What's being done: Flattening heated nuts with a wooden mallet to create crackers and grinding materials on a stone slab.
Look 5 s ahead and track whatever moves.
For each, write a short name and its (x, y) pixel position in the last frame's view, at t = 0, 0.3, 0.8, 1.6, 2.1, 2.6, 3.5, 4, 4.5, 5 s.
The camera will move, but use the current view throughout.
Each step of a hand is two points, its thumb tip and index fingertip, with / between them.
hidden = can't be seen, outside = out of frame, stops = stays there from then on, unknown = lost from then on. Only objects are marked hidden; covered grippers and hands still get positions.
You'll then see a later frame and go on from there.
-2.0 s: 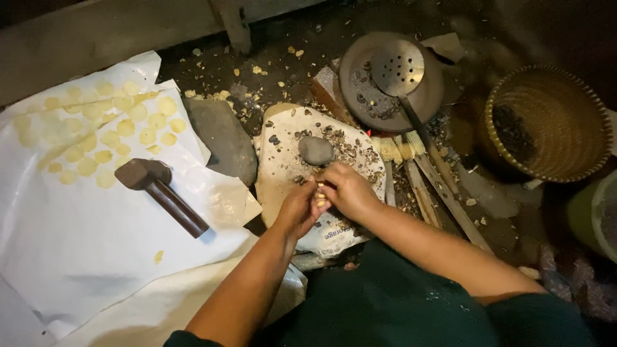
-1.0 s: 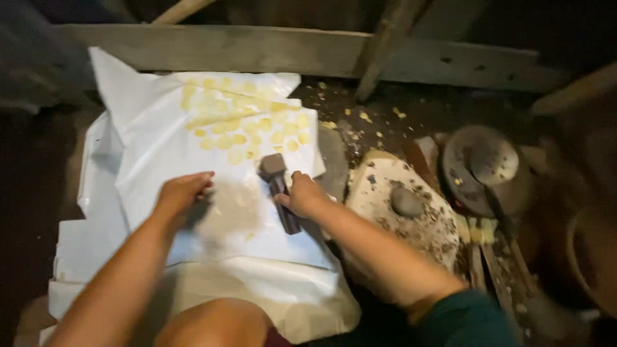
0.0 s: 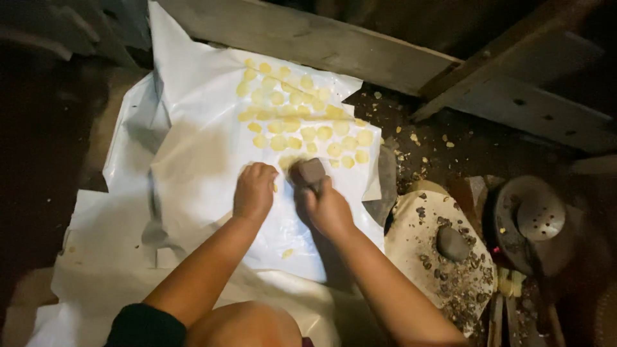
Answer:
dark wooden mallet: (312, 180) (314, 168) (311, 163) (295, 169) (290, 172) (290, 135) (274, 166) (318, 215) (324, 219) (324, 219)
perforated metal skimmer: (533, 241) (533, 241) (533, 241) (533, 241) (533, 241) (533, 241) (533, 241) (533, 241) (519, 242) (538, 274)
handful of yellow nut kernels: (275, 186) hidden hidden hidden hidden (261, 166) hidden hidden hidden hidden
left hand: (275, 177)/(276, 173) (276, 194)/(277, 185) (277, 184)/(274, 177) (259, 187)/(252, 175) (249, 182)/(248, 179) (262, 164)/(256, 161) (243, 179)/(231, 159) (229, 164)/(214, 142) unknown
right hand: (313, 192)/(326, 193) (308, 180)/(325, 177) (306, 176)/(322, 172) (290, 184)/(307, 178) (288, 183)/(304, 178) (287, 161)/(299, 159) (276, 184)/(291, 178) (321, 235)/(335, 219) (525, 291)/(526, 301) (548, 324)/(558, 305)

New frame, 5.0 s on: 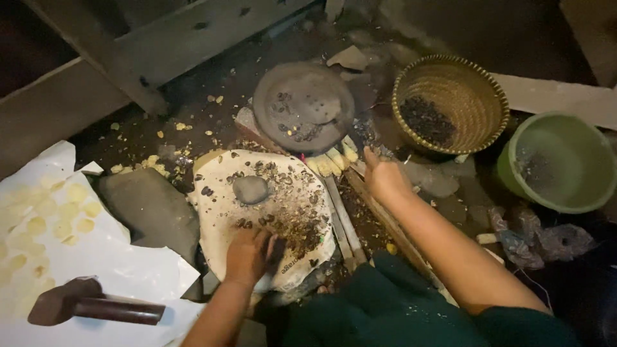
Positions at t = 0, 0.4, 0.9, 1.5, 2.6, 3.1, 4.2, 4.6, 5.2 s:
perforated metal skimmer: (343, 137) (342, 123) (335, 130) (330, 135) (321, 136) (323, 137) (295, 143) (315, 126) (309, 128)
small round grey stone: (251, 190) (251, 190) (251, 190) (251, 190) (251, 190) (251, 190) (251, 190) (251, 190) (272, 187)
left hand: (272, 238)/(269, 232) (273, 240)/(266, 239) (274, 240)/(267, 239) (274, 240)/(266, 241) (273, 239)/(268, 239) (256, 233)/(245, 226) (221, 196)/(234, 188) (266, 237)/(238, 212) (270, 226)/(264, 214)
right hand: (371, 169)/(367, 147) (364, 164)/(361, 141) (365, 164)/(360, 157) (362, 166)/(362, 154) (360, 168)/(360, 157) (362, 166)/(364, 155) (359, 190)/(356, 167) (334, 152)/(342, 147) (268, 196)/(269, 180)

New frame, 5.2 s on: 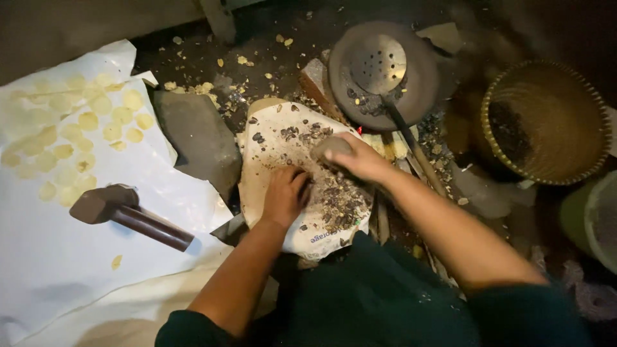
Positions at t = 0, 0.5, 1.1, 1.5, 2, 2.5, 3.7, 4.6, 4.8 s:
small round grey stone: (330, 150) (316, 174) (320, 175) (298, 180) (303, 175) (290, 167) (311, 155) (318, 143) (323, 146)
left hand: (312, 189)/(310, 175) (298, 187)/(296, 176) (303, 184)/(293, 173) (285, 188)/(284, 181) (282, 188)/(281, 178) (288, 207)/(281, 186) (292, 189)/(273, 163) (294, 194)/(275, 166) (290, 183)/(281, 170)
right hand: (324, 159)/(327, 142) (320, 188)/(320, 163) (320, 186)/(325, 169) (299, 189)/(294, 166) (304, 187)/(303, 165) (288, 174)/(289, 153) (312, 166)/(315, 146) (321, 164)/(310, 142) (309, 175)/(307, 165)

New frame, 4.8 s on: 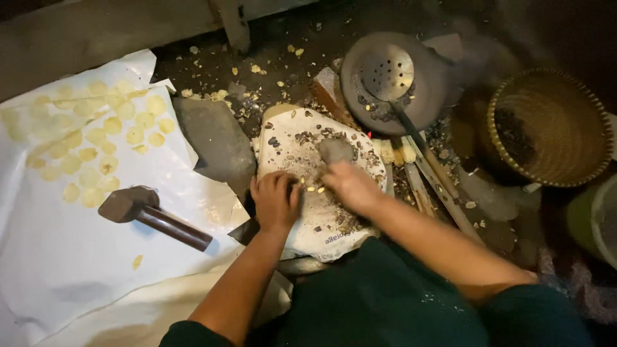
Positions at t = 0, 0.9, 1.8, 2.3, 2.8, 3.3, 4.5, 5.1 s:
dark wooden mallet: (149, 215) (149, 215) (149, 215) (149, 215) (140, 214) (113, 200) (7, 196) (36, 209)
handful of yellow nut kernels: (311, 187) (277, 172) (319, 170) (279, 189) (94, 226) outside outside outside
left hand: (301, 185)/(292, 173) (270, 174)/(269, 176) (304, 161)/(319, 159) (298, 157)/(311, 166) (36, 227)/(37, 217) (116, 208)/(114, 205) (101, 225)/(93, 222) (75, 233)/(58, 232)
right hand: (322, 176)/(319, 167) (293, 188)/(289, 182) (328, 142)/(327, 139) (353, 113)/(356, 102) (162, 232)/(171, 206) (134, 216)/(156, 202) (54, 214)/(77, 211) (72, 229)/(102, 208)

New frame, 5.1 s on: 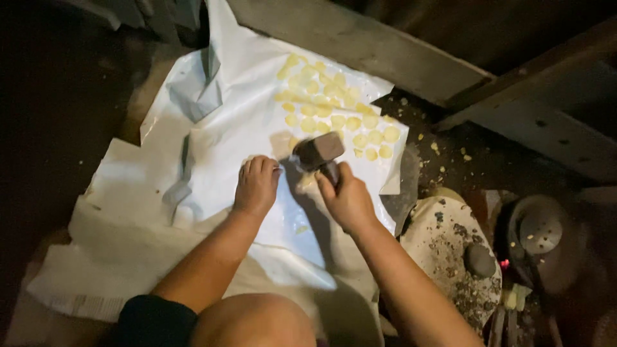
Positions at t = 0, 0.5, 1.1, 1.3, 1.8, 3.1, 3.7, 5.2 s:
dark wooden mallet: (323, 160) (313, 159) (332, 149) (296, 171) (295, 167) (344, 202) stops
perforated metal skimmer: (533, 257) (533, 257) (533, 257) (533, 257) (533, 257) (536, 272) (545, 291) (562, 277)
handful of yellow nut kernels: (279, 180) (262, 179) (285, 172) hidden hidden hidden hidden hidden
left hand: (280, 176)/(275, 169) (265, 182)/(262, 177) (280, 176)/(277, 168) (265, 174)/(255, 156) (265, 177)/(253, 153) (428, 312)/(456, 311) (432, 291)/(440, 263) (436, 292)/(438, 264)
right hand: (314, 185)/(332, 182) (308, 180)/(324, 179) (319, 173)/(326, 174) (298, 187)/(313, 185) (291, 183)/(307, 181) (535, 321)/(530, 307) (555, 337)/(550, 324) (561, 332)/(566, 312)

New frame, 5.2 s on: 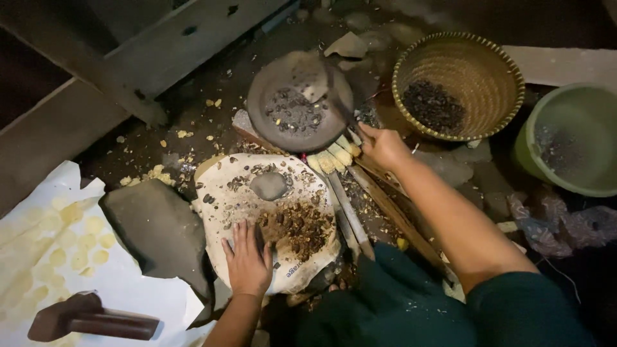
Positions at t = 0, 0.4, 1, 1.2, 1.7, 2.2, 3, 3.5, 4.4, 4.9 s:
perforated metal skimmer: (336, 104) (322, 115) (321, 116) (321, 116) (321, 116) (321, 116) (321, 116) (321, 116) (323, 116) (325, 133)
woven basket of dark nuts: (458, 88) (458, 88) (461, 95) (468, 97) (444, 88) stops
left hand: (269, 244)/(249, 223) (268, 245)/(250, 225) (266, 245)/(248, 225) (267, 245)/(248, 225) (268, 246)/(249, 224) (268, 245)/(248, 224) (248, 254)/(221, 234) (298, 253)/(286, 226) (273, 249)/(250, 227) (271, 250)/(250, 228)
right hand: (369, 147)/(361, 127) (360, 163)/(356, 141) (440, 153)/(437, 151) (440, 163)/(436, 159) (456, 131)/(444, 135) (353, 160)/(347, 159) (256, 263)/(246, 226) (356, 176)/(354, 153) (350, 178)/(351, 149) (355, 165)/(356, 168)

